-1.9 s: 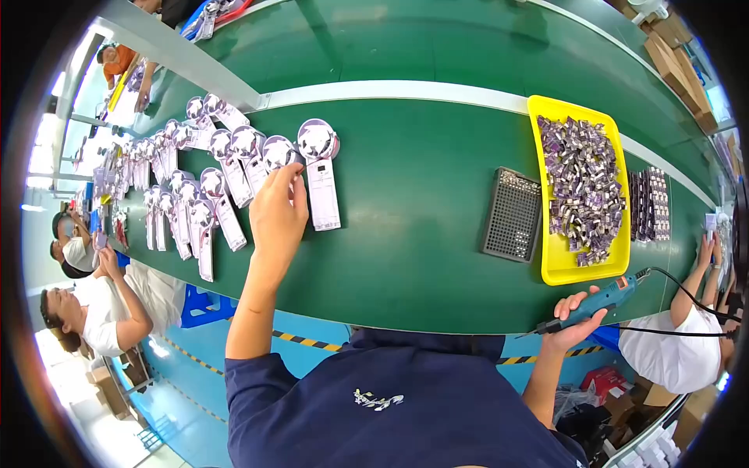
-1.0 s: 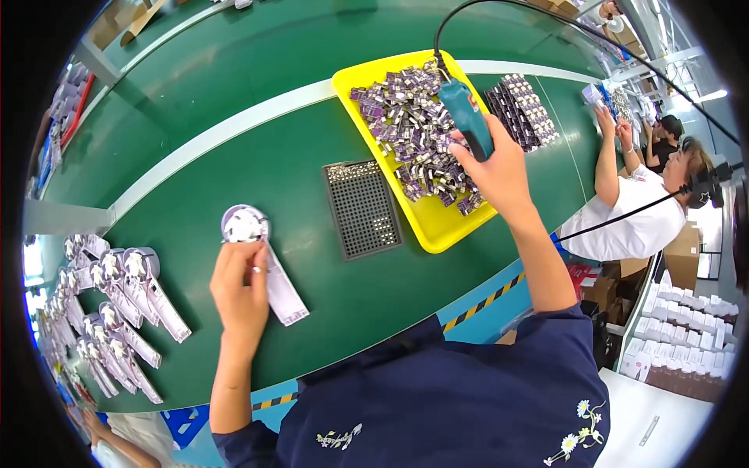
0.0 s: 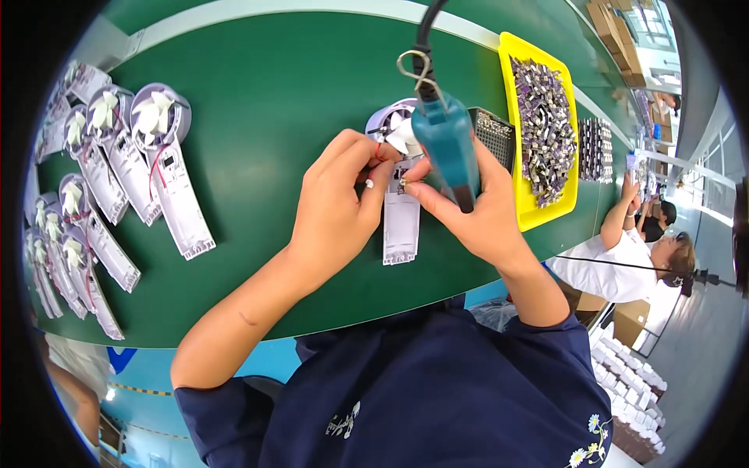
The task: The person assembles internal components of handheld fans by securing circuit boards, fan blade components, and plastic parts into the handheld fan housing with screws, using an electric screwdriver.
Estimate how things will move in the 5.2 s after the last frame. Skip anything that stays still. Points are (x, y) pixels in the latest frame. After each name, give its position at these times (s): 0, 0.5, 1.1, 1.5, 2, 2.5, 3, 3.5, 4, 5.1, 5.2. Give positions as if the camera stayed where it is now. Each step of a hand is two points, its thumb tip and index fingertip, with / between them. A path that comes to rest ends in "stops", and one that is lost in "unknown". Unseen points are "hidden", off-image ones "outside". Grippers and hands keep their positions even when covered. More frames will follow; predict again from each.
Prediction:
teal electric screwdriver: (447, 150) (436, 151) (422, 159) (636, 259) (609, 222) (604, 218) (604, 227) (606, 242) (593, 274) (523, 207) (515, 201)
lilac handheld fan housing: (400, 181) (392, 185) (406, 184) (422, 183) (462, 188) (458, 188) (460, 192) (461, 195) (459, 198) (483, 217) (493, 220)
small purple circuit board: (401, 183) (398, 183) (396, 185) (388, 183) (430, 193) (429, 194) (435, 199) (438, 202) (447, 200) (439, 190) (447, 191)
left hand: (384, 162)/(386, 159) (387, 164)/(387, 159) (396, 194)/(392, 170) (391, 196)/(386, 172) (425, 207)/(425, 184) (425, 207)/(423, 185) (430, 212)/(428, 190) (433, 211)/(433, 191) (439, 211)/(441, 188) (435, 202)/(437, 180) (439, 204)/(443, 181)
right hand: (415, 187)/(431, 154) (407, 187)/(424, 154) (413, 199)/(421, 162) (650, 314)/(675, 217) (613, 275)/(608, 196) (612, 270)/(607, 188) (608, 281)/(602, 197) (613, 298)/(620, 213) (598, 332)/(596, 248) (509, 214)/(506, 185) (495, 217)/(492, 187)

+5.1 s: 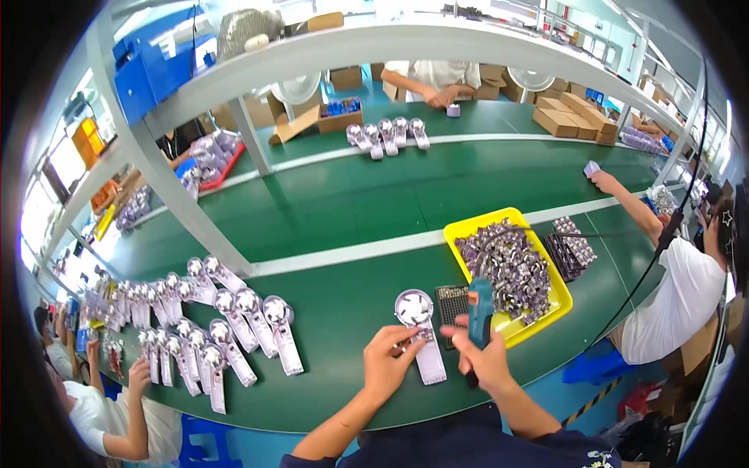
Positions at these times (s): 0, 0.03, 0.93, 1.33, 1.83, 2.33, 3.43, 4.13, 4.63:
teal electric screwdriver: (479, 325) (474, 324) (508, 317) (560, 347) (561, 343) (562, 339) (557, 322) (503, 230) (511, 247)
lilac handheld fan housing: (423, 335) (425, 334) (458, 250) (453, 152) (433, 128) (445, 129) stops
lilac handheld fan housing: (283, 335) (283, 335) (283, 335) (283, 335) hidden hidden (268, 327) (380, 316) (373, 333)
small purple circuit board: (423, 336) (425, 334) (434, 272) hidden hidden hidden hidden hidden hidden
left hand: (422, 344)/(419, 330) (423, 343)/(420, 329) (427, 272)/(427, 265) (440, 159)/(442, 156) (422, 127)/(423, 128) (436, 196)/(434, 187) (265, 316)/(264, 313) (364, 312)/(364, 311) (360, 326)/(360, 326)
right hand: (461, 332)/(466, 318) (456, 338)/(459, 324) (492, 325)/(490, 318) (541, 353)/(537, 346) (526, 350)/(526, 351) (547, 351)/(537, 348) (548, 327)/(544, 321) (505, 252)/(513, 242) (509, 264)/(523, 253)

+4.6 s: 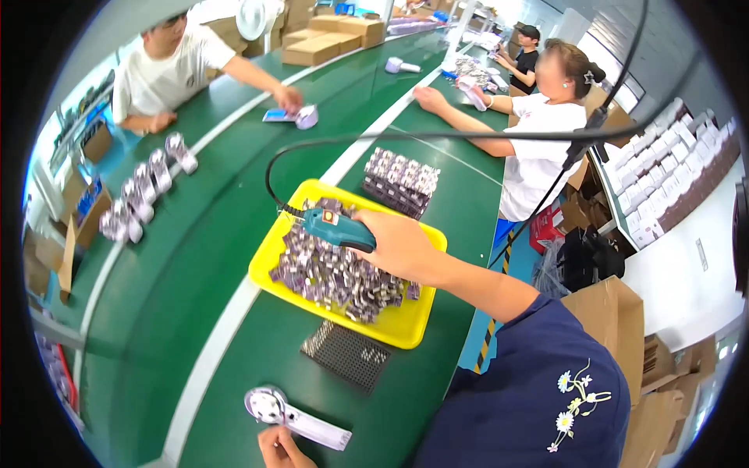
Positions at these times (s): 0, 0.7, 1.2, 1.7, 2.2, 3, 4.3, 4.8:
teal electric screwdriver: (342, 230) (345, 229) (353, 200) (372, 180) (299, 376) (291, 378) (465, 239) (409, 266)
lilac handheld fan housing: (297, 419) (296, 408) (284, 406) (291, 417) (291, 406) (292, 415) (311, 394) (311, 378)
small purple circuit board: hidden hidden (347, 234) (339, 210) (306, 418) (300, 411) (312, 395) (313, 380)
left hand: (283, 430)/(283, 430) (283, 417)/(282, 416) (285, 419)/(280, 415) (282, 422)/(279, 419) (279, 409)/(275, 408) (283, 411)/(281, 407) (317, 400)/(301, 393) (324, 388)/(308, 380)
right hand: (354, 252)/(360, 225) (351, 257)/(354, 237) (348, 238)/(351, 216) (356, 212)/(355, 199) (315, 414)/(305, 394) (306, 409)/(287, 388) (522, 254)/(428, 196) (470, 285)/(378, 264)

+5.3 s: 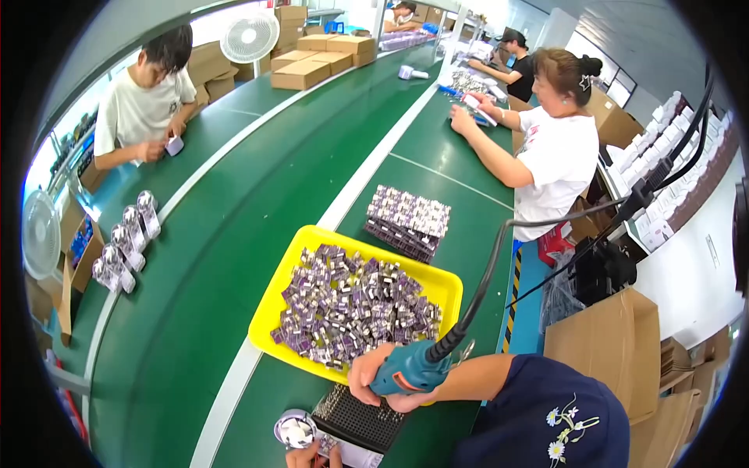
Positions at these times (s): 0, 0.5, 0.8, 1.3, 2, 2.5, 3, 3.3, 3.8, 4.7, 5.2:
teal electric screwdriver: (405, 371) (402, 368) (405, 355) (439, 353) (410, 367) (415, 428) (392, 448) (408, 467) (387, 448) (392, 433) (391, 434)
lilac handheld fan housing: (328, 445) (323, 443) (311, 436) (325, 436) (323, 442) (317, 444) (317, 444) (317, 444) (317, 444) (322, 437) (324, 438)
left hand: (333, 451)/(319, 448) (331, 449)/(317, 446) (331, 448)/(318, 447) (338, 447)/(322, 444) (341, 445)/(318, 440) (362, 447)/(346, 443) (376, 456)/(365, 457) (350, 458)/(340, 457) (278, 464)/(282, 454) (336, 441)/(317, 433) (337, 441)/(322, 432)
right hand: (436, 402)/(359, 380) (430, 396)/(359, 371) (440, 384)/(359, 362) (475, 381)/(385, 362) (481, 379)/(376, 364) (496, 432)/(386, 434) (457, 447)/(362, 462) outside (465, 456)/(348, 456) (468, 446)/(355, 437) (459, 445)/(356, 437)

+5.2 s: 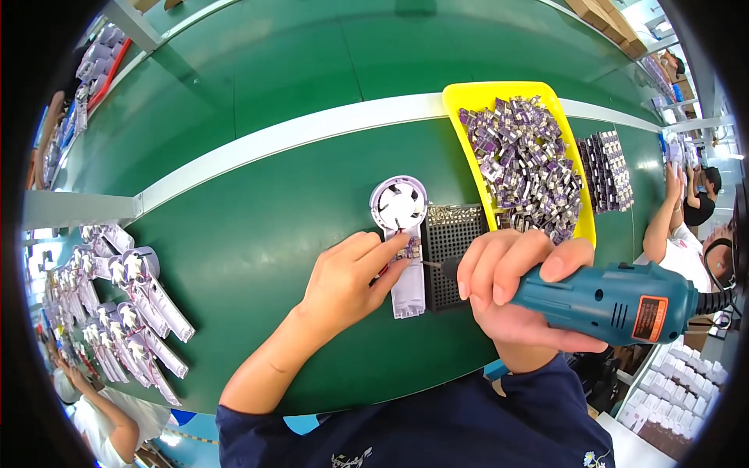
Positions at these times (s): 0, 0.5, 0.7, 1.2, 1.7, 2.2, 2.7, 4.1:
teal electric screwdriver: (585, 297) (575, 307) (565, 298) (532, 318) (520, 262) (582, 293) (552, 306) (568, 301)
lilac handheld fan housing: (405, 246) (401, 241) (398, 241) (397, 242) (399, 242) (372, 243) (350, 198) outside
small purple circuit board: (407, 249) (405, 243) (401, 243) (406, 244) (401, 237) (363, 234) hidden hidden
left hand: (402, 262)/(407, 238) (399, 254)/(403, 230) (401, 255)/(403, 231) (403, 256)/(403, 235) (396, 243)/(395, 228) (346, 233)/(338, 219) (319, 186)/(317, 197) (208, 307)/(208, 296)
right hand: (604, 361)/(560, 269) (583, 375)/(544, 272) (575, 371)/(528, 264) (506, 367)/(492, 276) (531, 332)/(471, 229) (602, 312)/(564, 287) (573, 313)/(533, 298) (585, 305)/(552, 297)

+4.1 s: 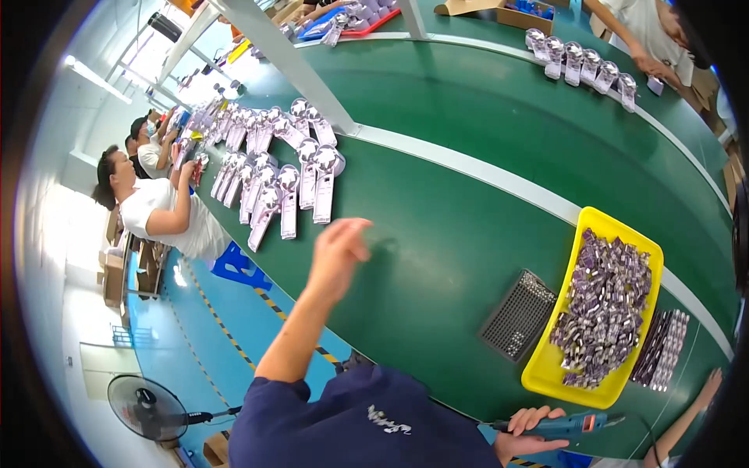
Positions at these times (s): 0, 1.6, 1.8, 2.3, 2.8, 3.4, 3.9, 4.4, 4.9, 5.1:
teal electric screwdriver: (562, 426) (566, 416) (568, 418) (566, 416) (573, 417) (570, 410) (569, 416) (566, 421) stops
bunch of three lilac fan housings: (307, 185) (358, 236) (369, 232) (373, 234) (367, 257) (374, 258) stops
bunch of four lilac fan housings: (260, 197) (260, 197) (260, 197) (260, 197) (260, 197) (278, 197) (316, 218) stops
left hand: (363, 217)/(366, 214) (387, 202)/(367, 173) (364, 202)/(350, 170) (372, 185)/(363, 167) (410, 234)/(402, 200) (279, 152)/(267, 161) (333, 165)/(312, 168) (286, 171)/(294, 167) (282, 167)/(286, 155) (274, 166)/(281, 154)
right hand: (569, 442)/(555, 413) (582, 432)/(567, 403) (581, 429)/(564, 405) (580, 430)/(563, 404) (588, 427)/(572, 401) (588, 424)/(569, 401) (584, 428)/(567, 402) (579, 435)/(564, 407) (570, 434)/(548, 403) (571, 435)/(548, 404)

